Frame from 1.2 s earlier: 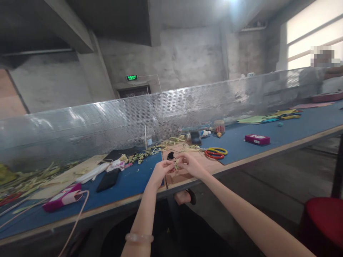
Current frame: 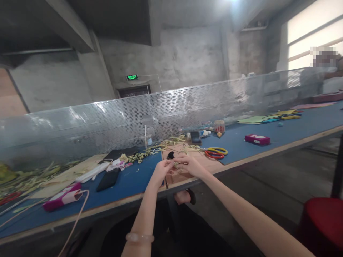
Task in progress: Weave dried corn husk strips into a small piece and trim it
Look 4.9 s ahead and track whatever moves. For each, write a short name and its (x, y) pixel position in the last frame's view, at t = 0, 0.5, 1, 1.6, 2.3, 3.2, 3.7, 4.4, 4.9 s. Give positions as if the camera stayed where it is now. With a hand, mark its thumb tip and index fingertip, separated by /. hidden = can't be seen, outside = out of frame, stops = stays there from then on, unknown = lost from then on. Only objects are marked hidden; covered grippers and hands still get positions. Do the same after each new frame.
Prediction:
right hand: (176, 166)/(172, 162) (176, 168)/(171, 161) (176, 168)/(171, 160) (177, 169)/(171, 162) (177, 170)/(171, 159) (180, 171)/(171, 157) (180, 172)/(171, 156) (181, 170)/(173, 153) (181, 172)/(170, 156)

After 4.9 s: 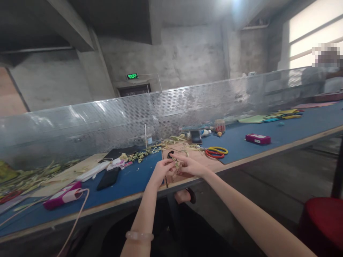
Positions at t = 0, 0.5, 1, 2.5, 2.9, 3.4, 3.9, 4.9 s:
right hand: (181, 171)/(171, 155) (178, 160)/(178, 162) (181, 157)/(181, 160) (177, 162)/(177, 162) (179, 158)/(177, 160) (178, 161)/(179, 162) (178, 162)/(176, 154) (182, 155)/(178, 154)

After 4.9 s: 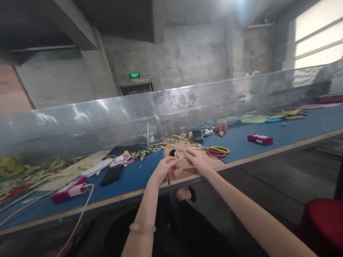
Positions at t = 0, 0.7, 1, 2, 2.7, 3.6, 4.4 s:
left hand: (179, 161)/(178, 162) (179, 162)/(179, 163) (178, 160)/(178, 160) (175, 160)/(173, 157) (175, 159)/(173, 157) (175, 159)/(173, 153) (175, 159)/(177, 156)
right hand: (184, 154)/(180, 152) (177, 156)/(177, 158) (179, 151)/(177, 154) (175, 163)/(172, 165) (176, 164)/(178, 168) (176, 161)/(177, 162) (178, 157)/(177, 158)

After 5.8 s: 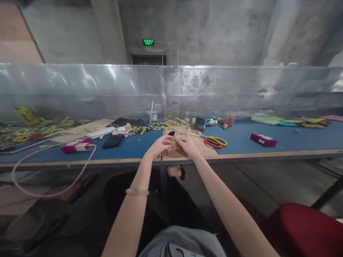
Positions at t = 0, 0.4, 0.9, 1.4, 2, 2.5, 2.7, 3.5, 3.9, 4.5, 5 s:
small woven corn husk piece: (174, 142) (175, 143) (174, 141) (173, 140) (175, 138) (174, 133) (174, 134) (176, 134) (177, 132) (175, 133) (179, 134)
left hand: (173, 146)/(174, 138) (175, 148)/(176, 140) (174, 143)/(176, 140) (174, 141)/(175, 142) (174, 140)/(174, 141) (173, 129)/(173, 129) (174, 129)/(174, 131) (176, 133)/(175, 131) (175, 131)/(176, 133) (174, 130)/(173, 135) (176, 133)/(176, 131)
right hand: (175, 139)/(175, 144) (176, 138)/(176, 144) (176, 136)/(176, 135) (176, 138)/(177, 141) (174, 133)/(175, 136) (177, 129)/(177, 131) (176, 132)/(177, 133) (178, 131)/(177, 131) (180, 128)/(179, 131) (181, 134)/(178, 141) (181, 136)/(178, 140)

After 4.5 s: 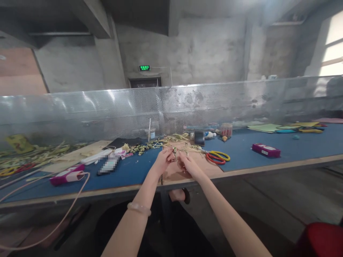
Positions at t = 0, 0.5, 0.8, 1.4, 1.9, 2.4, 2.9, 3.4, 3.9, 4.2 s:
left hand: (174, 149)/(173, 154) (176, 152)/(176, 150) (177, 154)/(174, 149) (178, 155)/(179, 154) (178, 156)/(180, 155) (174, 153)/(175, 153) (176, 154)/(175, 156) stops
right hand: (181, 152)/(179, 161) (181, 155)/(179, 159) (178, 158)/(177, 161) (181, 157)/(177, 155) (181, 149)/(178, 154) (177, 149)/(175, 151) (177, 152)/(176, 157) (177, 156)/(178, 161) (178, 155)/(179, 157) (180, 153)/(178, 154)

